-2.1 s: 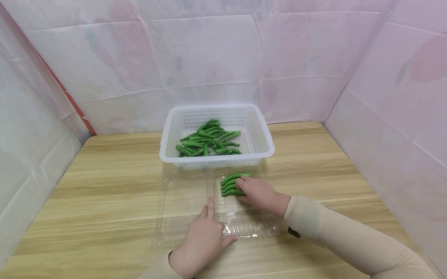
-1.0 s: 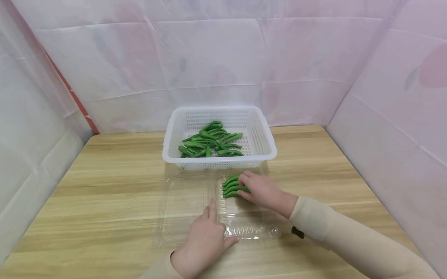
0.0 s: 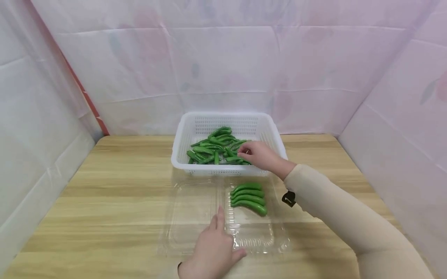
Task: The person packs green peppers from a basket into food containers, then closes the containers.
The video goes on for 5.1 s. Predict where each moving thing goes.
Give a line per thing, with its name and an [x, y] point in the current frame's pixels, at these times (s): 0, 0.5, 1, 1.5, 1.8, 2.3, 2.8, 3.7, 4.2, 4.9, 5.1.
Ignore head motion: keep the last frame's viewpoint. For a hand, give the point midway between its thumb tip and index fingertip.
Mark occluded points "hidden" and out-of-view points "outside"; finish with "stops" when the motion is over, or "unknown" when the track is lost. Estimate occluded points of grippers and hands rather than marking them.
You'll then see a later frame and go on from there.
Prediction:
right hand: [244, 156] [227, 160] [234, 163] [229, 167] [235, 171] [235, 157] [257, 151] [254, 161] [254, 161] [259, 153] [260, 153]

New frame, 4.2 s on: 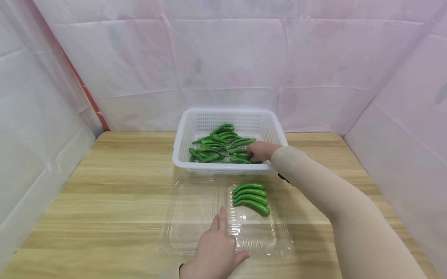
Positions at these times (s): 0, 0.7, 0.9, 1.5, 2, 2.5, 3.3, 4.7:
slender green pepper: [240, 156] [243, 151] [244, 150] [248, 149] [248, 149] [248, 176] [247, 208] [246, 209]
right hand: [257, 160] [262, 151] [264, 151] [267, 153] [267, 157] [265, 183] [264, 215] [262, 216]

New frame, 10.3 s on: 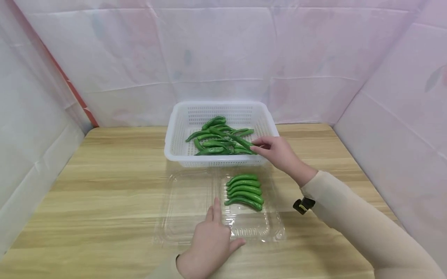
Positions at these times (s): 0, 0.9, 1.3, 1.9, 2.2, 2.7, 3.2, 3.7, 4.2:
dark green pepper: [241, 141] [241, 201] [241, 205] [241, 205] [241, 205] [241, 206] [239, 206] [244, 207] [244, 207]
right hand: [258, 148] [260, 208] [260, 214] [261, 215] [261, 215] [260, 216] [258, 208] [250, 168] unknown

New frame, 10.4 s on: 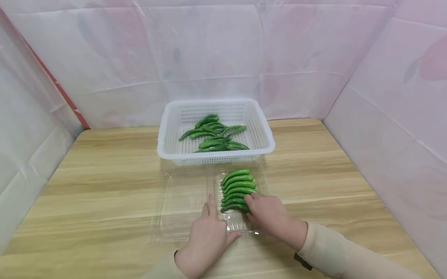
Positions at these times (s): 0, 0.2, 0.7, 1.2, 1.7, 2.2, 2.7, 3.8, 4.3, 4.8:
small green pepper: hidden hidden hidden hidden hidden [221, 148] [234, 144] [236, 196] [234, 210] [233, 213]
right hand: [257, 213] [256, 214] [255, 206] [245, 146] [236, 155] [238, 155] [239, 140] [247, 194] [249, 216] [248, 218]

